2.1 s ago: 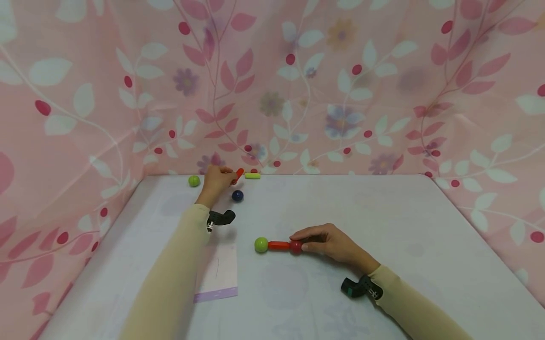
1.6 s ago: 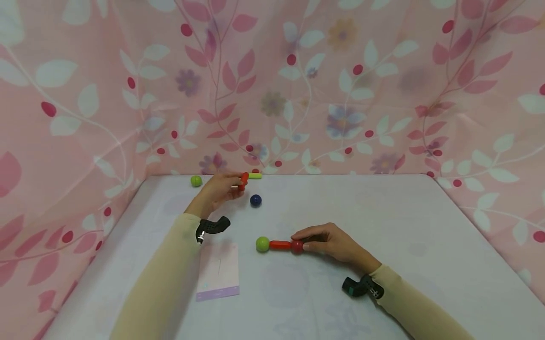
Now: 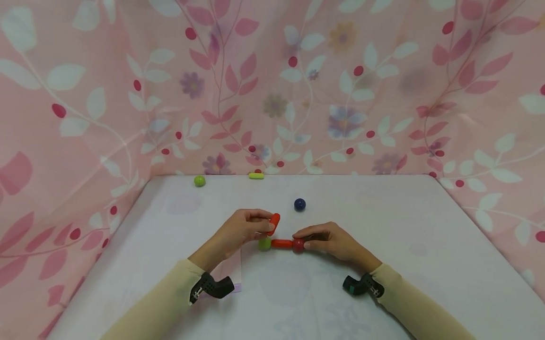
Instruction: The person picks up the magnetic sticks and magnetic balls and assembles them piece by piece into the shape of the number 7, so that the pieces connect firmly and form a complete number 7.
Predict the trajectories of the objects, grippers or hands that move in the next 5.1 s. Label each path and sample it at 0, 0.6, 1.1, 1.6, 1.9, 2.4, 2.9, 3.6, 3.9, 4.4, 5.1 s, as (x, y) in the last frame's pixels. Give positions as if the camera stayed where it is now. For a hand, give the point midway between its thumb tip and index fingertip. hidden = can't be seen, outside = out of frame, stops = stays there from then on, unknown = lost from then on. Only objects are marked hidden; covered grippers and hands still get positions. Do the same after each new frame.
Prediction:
red magnetic stick: hidden (280, 256) (286, 265) (287, 266) (290, 262) (293, 260) (293, 261) stops

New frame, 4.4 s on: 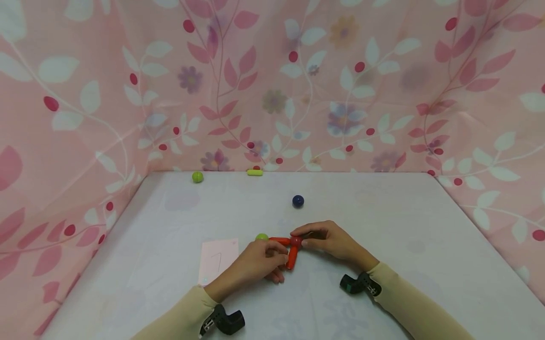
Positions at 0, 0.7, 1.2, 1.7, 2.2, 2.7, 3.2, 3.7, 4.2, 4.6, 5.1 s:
green magnetic ball: (198, 177) (198, 177) (198, 177) (198, 177) (198, 177) (198, 177) (198, 176) (197, 179) (196, 178) (199, 179) (208, 184)
left hand: (288, 260) (290, 263) (285, 260) (258, 214) (231, 186) (197, 173) (191, 174) (193, 178) (193, 178) (195, 179) (205, 184)

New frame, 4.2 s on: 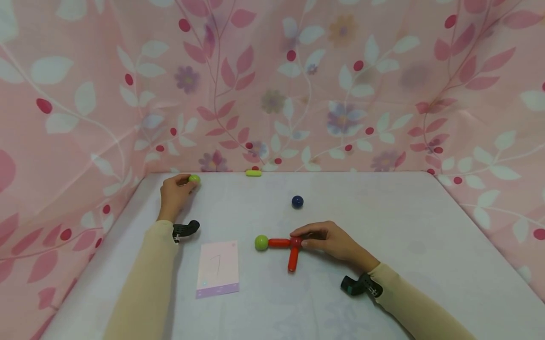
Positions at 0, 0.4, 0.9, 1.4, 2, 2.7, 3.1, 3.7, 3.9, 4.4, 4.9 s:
green magnetic ball: (194, 179) (197, 181) (206, 186) (225, 198) (241, 214) (253, 238) (256, 243) (262, 250) (265, 254) (272, 263) (279, 273)
left hand: (191, 179) (193, 180) (203, 185) (222, 197) (240, 214) (251, 239) (255, 243) (261, 251) (264, 255) (271, 265) (279, 276)

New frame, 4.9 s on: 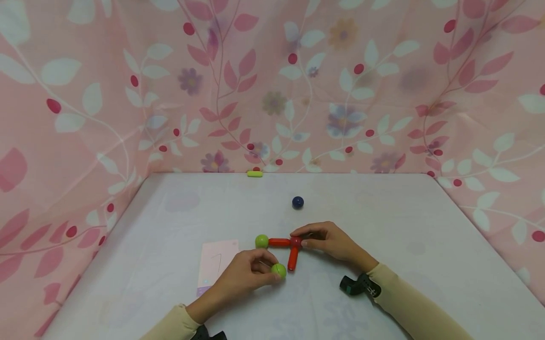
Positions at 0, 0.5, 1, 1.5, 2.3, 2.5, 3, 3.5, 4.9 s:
green magnetic ball: (278, 271) (280, 272) (281, 272) (282, 273) (286, 276) (287, 277) stops
right hand: (296, 240) (296, 241) (296, 240) (296, 240) (296, 240) (296, 241) (296, 240) (295, 241) (301, 221)

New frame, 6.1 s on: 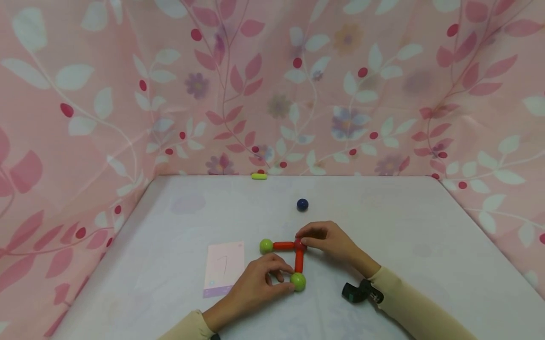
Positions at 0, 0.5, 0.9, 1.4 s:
left hand: (293, 283) (292, 280) (281, 258) (264, 193)

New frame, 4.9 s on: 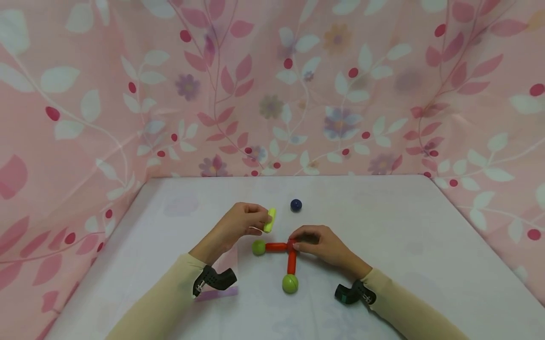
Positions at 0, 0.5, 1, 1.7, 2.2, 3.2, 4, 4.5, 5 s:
yellow-green magnetic stick: (270, 220) (268, 257) (274, 281) (281, 294) (283, 300) (288, 306) stops
left hand: (269, 220) (270, 255) (275, 279) (281, 295) (283, 300) (287, 307) stops

